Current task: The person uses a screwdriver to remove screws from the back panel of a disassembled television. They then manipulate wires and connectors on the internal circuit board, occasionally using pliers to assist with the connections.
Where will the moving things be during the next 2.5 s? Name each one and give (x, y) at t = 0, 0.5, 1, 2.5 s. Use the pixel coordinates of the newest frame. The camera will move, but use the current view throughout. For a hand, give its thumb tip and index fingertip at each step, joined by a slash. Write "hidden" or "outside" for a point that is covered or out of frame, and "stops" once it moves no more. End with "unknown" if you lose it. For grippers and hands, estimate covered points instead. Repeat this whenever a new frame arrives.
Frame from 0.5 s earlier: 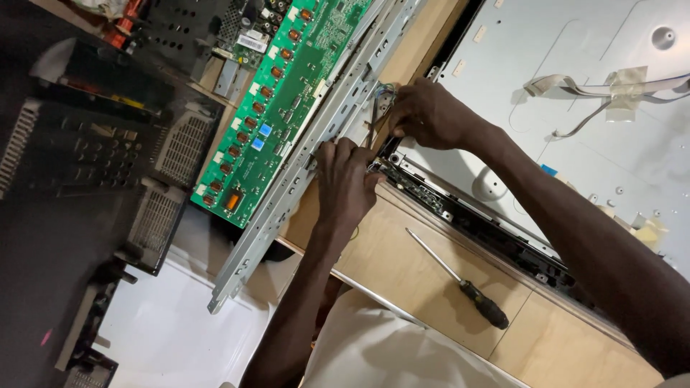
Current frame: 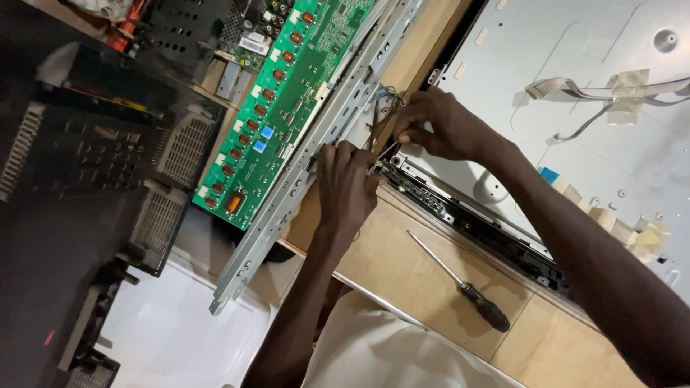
narrow black circuit board strip with white wires: (418, 193) (418, 193) (420, 197) (407, 98)
left hand: (379, 182)/(370, 165) (369, 178)/(370, 172) (370, 181)/(368, 180) (338, 230)/(296, 157)
right hand: (395, 143)/(390, 140) (401, 142)/(401, 138) (410, 214)/(416, 181) (415, 136)/(396, 102)

